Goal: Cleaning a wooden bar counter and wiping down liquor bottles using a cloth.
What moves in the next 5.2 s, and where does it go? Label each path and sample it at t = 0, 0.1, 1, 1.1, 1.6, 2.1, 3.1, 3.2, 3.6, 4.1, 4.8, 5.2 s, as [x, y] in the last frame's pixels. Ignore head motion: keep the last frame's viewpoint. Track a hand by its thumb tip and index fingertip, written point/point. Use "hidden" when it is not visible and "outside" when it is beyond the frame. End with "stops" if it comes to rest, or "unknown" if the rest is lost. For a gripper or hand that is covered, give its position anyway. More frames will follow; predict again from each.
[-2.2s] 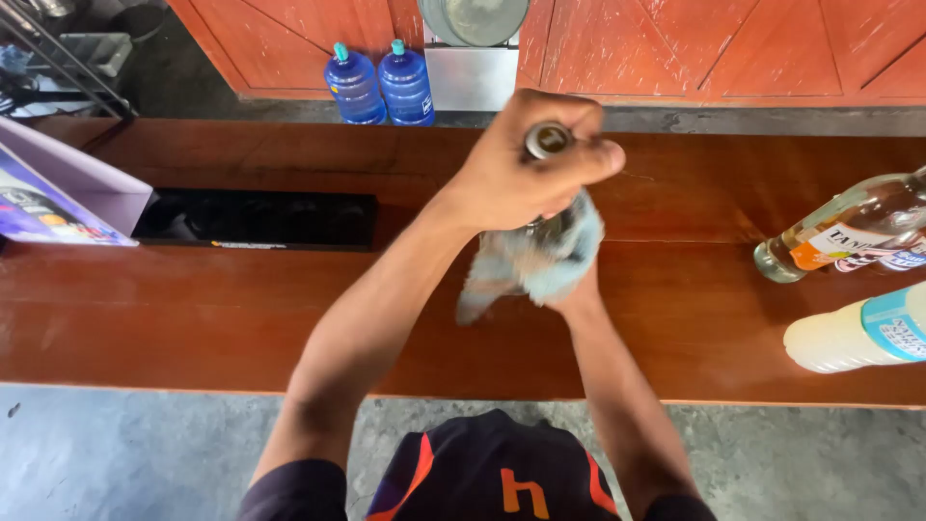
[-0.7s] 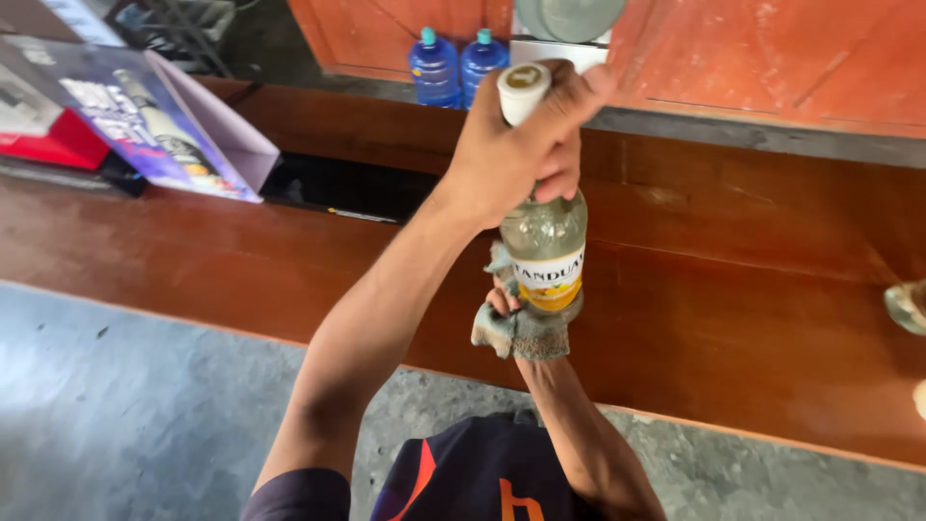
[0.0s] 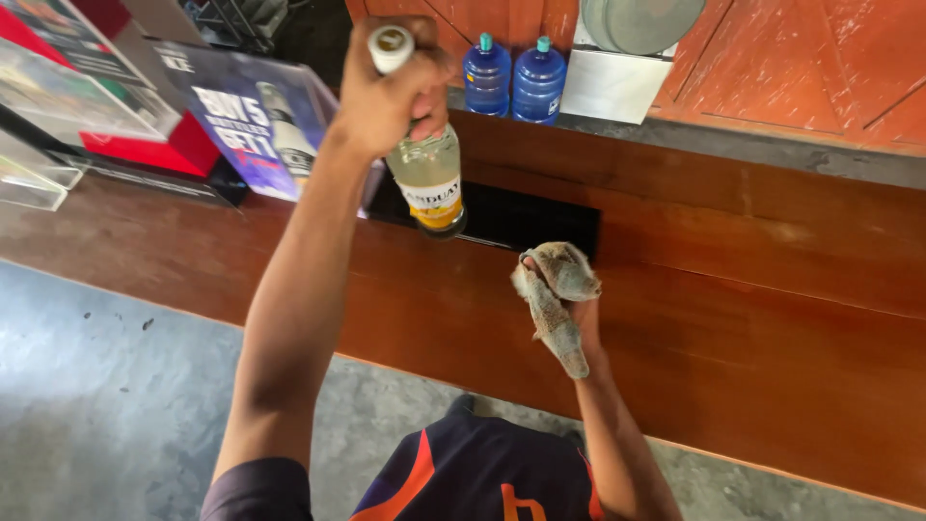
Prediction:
clear Tanduay liquor bottle with white cap: [424, 159] [400, 144] [370, 131] [370, 131] [365, 128] [395, 139] stops
pale blue-grey cleaning cloth: [556, 292] [534, 274] [546, 277] [543, 277] [535, 275] [560, 280] [564, 283] [564, 282] [574, 284] stops
long black rectangular tray: [488, 216] [488, 216] [488, 216] [488, 216] [466, 213] [494, 221] [503, 224] stops
left hand: [444, 65]/[420, 73] [423, 59]/[402, 71] [402, 54]/[379, 65] [398, 51]/[377, 59] [389, 18]/[378, 52] [422, 37]/[408, 58] [436, 49]/[433, 72] [438, 48]/[432, 65] [437, 47]/[436, 65] [439, 41]/[429, 64] stops
right hand: [533, 269]/[524, 257] [502, 259]/[523, 251] [529, 267]/[569, 250] [536, 260]/[570, 242] [527, 261]/[549, 250] [564, 265]/[591, 237] [558, 274]/[585, 259] [561, 272]/[586, 258] [579, 263]/[592, 258] stops

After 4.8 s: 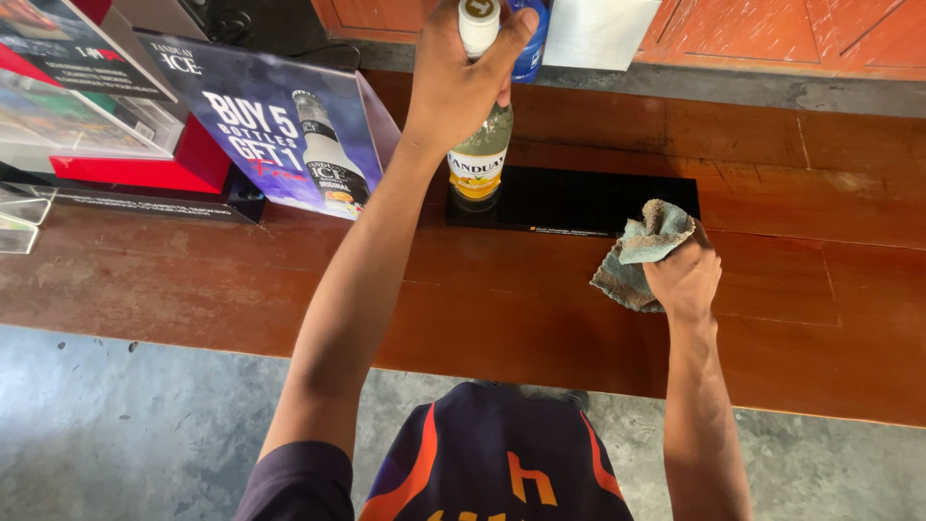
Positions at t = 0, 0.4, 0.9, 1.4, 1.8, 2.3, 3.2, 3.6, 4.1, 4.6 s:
pale blue-grey cleaning cloth: [641, 252] [641, 250] [640, 251] [639, 248] [641, 247] [639, 247] [641, 248] [641, 248] [639, 244] [523, 266]
left hand: [532, 15]/[508, 43] [530, 13]/[506, 45] [527, 15]/[506, 40] [501, 15]/[472, 29] [490, 16]/[466, 38] [492, 16]/[468, 40] [493, 23]/[469, 42] [495, 23]/[472, 37] [500, 32]/[483, 41] [516, 79]/[489, 49]
right hand: [639, 230]/[658, 220] [641, 231]/[659, 220] [633, 228]/[660, 226] [638, 229]/[658, 222] [635, 224]/[658, 224] [638, 227]/[659, 224] [639, 229]/[660, 220] [638, 230]/[659, 221] [633, 233]/[652, 217] [510, 289]/[512, 248]

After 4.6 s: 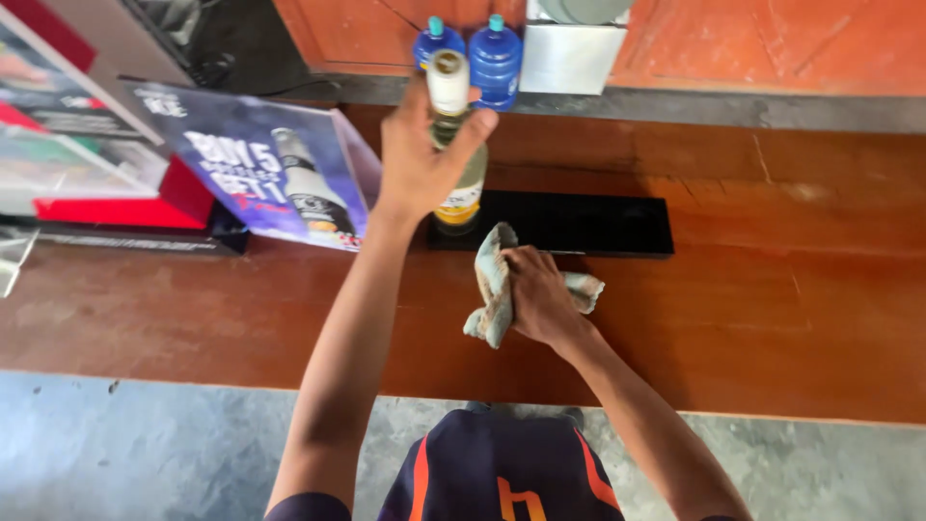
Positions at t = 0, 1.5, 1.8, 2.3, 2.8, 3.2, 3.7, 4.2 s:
clear Tanduay liquor bottle with white cap: [456, 159] [453, 148] [446, 146] [432, 141] [431, 158] stops
pale blue-grey cleaning cloth: [506, 287] [523, 261] [529, 258] [571, 259] [582, 265] [582, 266] [668, 297] [698, 295]
long black rectangular tray: [550, 224] [548, 224] [547, 219] [582, 218] [592, 222] stops
left hand: [488, 114]/[462, 88] [472, 75]/[451, 48] [462, 70]/[445, 51] [441, 59]/[428, 50] [443, 87]/[431, 76] [449, 103]/[386, 36] [511, 238]/[511, 226] [486, 255]/[522, 229]
right hand: [495, 310]/[495, 269] [523, 268]/[528, 235] [543, 257]/[551, 227] [588, 251]/[590, 230] [600, 263]/[589, 238] [591, 262]/[581, 239] [682, 277]/[675, 260] [697, 314]/[704, 254]

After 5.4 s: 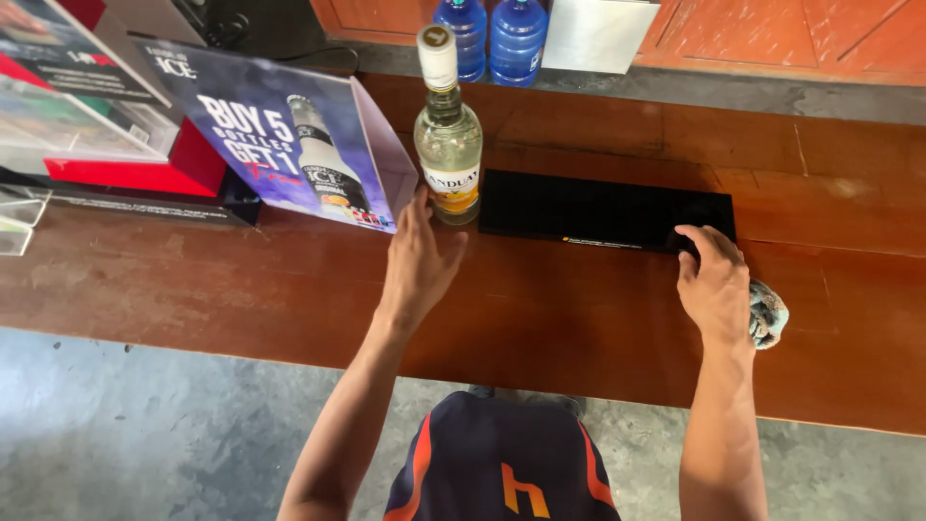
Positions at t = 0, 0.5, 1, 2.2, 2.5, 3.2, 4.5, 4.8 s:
clear Tanduay liquor bottle with white cap: [449, 142] [449, 142] [449, 142] [449, 142] [449, 142] [466, 120] [552, 139] [581, 132]
long black rectangular tray: [606, 211] [607, 209] [601, 213] [606, 215] [608, 213] [597, 214] [588, 217] [583, 214]
left hand: [461, 233]/[423, 186] [382, 141]/[333, 64] [396, 126]/[356, 35] [453, 94]/[408, 3] [465, 101]/[426, 40] [483, 55]/[441, 36] [582, 74]/[545, 49] [611, 74]/[574, 55]
right hand: [683, 251]/[682, 226] [563, 237]/[579, 193] [453, 228]/[480, 152] [516, 248]/[535, 173] [516, 248]/[538, 165] [540, 257]/[558, 175] [656, 269]/[691, 191] [651, 264]/[685, 186]

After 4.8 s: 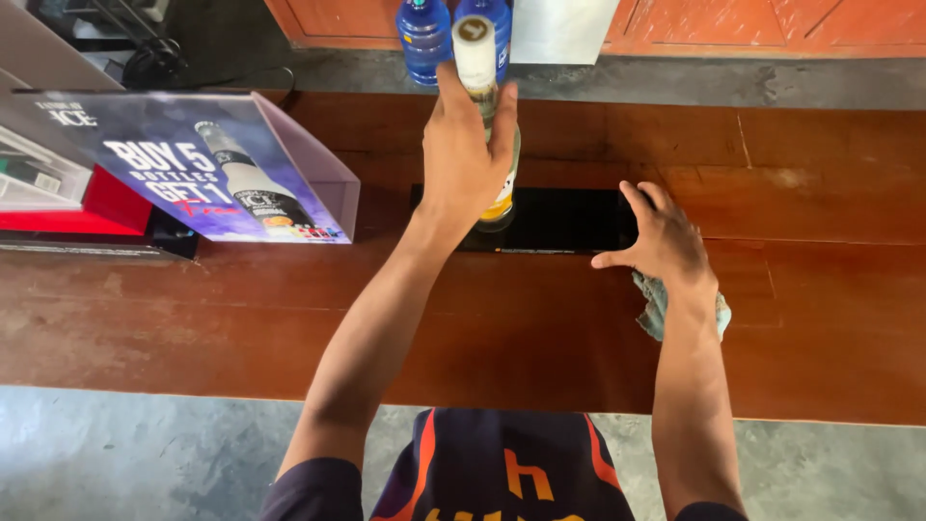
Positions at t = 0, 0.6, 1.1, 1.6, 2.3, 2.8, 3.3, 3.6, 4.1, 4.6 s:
clear Tanduay liquor bottle with white cap: [491, 149] [566, 150] [638, 147] [681, 150] [397, 152] [343, 158] [358, 158] [367, 160] [349, 156] [349, 156]
long black rectangular tray: [527, 220] [523, 216] [530, 216] [525, 218] [530, 220] [533, 220] [550, 217] [552, 216] [550, 203] [564, 234]
left hand: [511, 89]/[471, 71] [607, 99]/[568, 75] [694, 102]/[655, 77] [746, 101]/[706, 79] [401, 87]/[366, 79] [337, 93]/[301, 87] [355, 98]/[323, 87] [370, 108]/[333, 89] [445, 194]/[438, 167] [485, 243]/[496, 218]
right hand: [597, 266]/[626, 185] [593, 262]/[626, 181] [613, 263]/[651, 174] [620, 256]/[644, 200] [542, 267]/[572, 180] [527, 262]/[539, 188] [540, 262]/[555, 189] [543, 261]/[557, 190] [582, 247]/[592, 162] [614, 242]/[611, 217]

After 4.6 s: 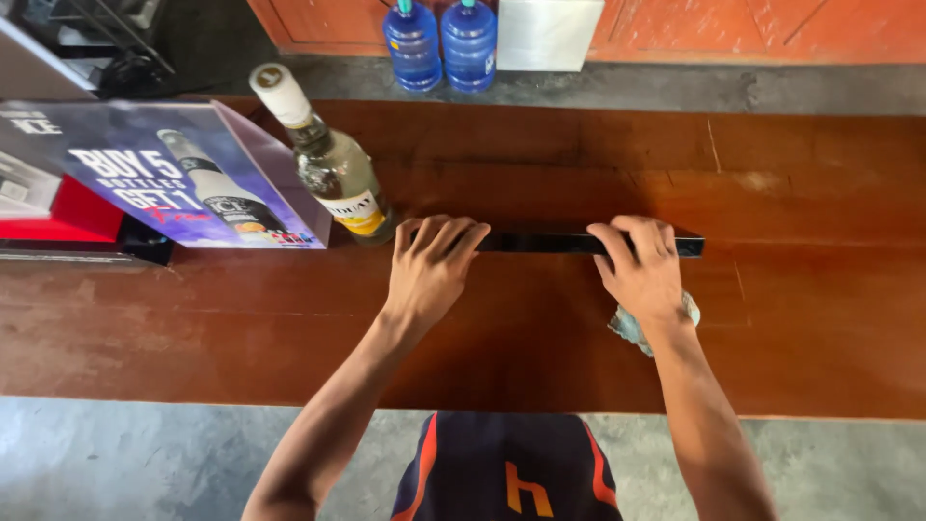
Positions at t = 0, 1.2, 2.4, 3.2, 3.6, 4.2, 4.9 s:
clear Tanduay liquor bottle with white cap: [334, 171] [331, 163] [315, 156] [331, 157] stops
long black rectangular tray: [550, 242] [514, 219] [452, 218] [466, 222] stops
left hand: [472, 251]/[482, 226] [316, 65]/[294, 59] [310, 48]/[276, 25] [322, 54]/[290, 34] [323, 60]/[288, 34] [319, 63]/[279, 29] [320, 65]/[290, 37]
right hand: [600, 248]/[596, 224] [572, 261]/[585, 191] [521, 260]/[541, 188] [546, 263]/[562, 188] stops

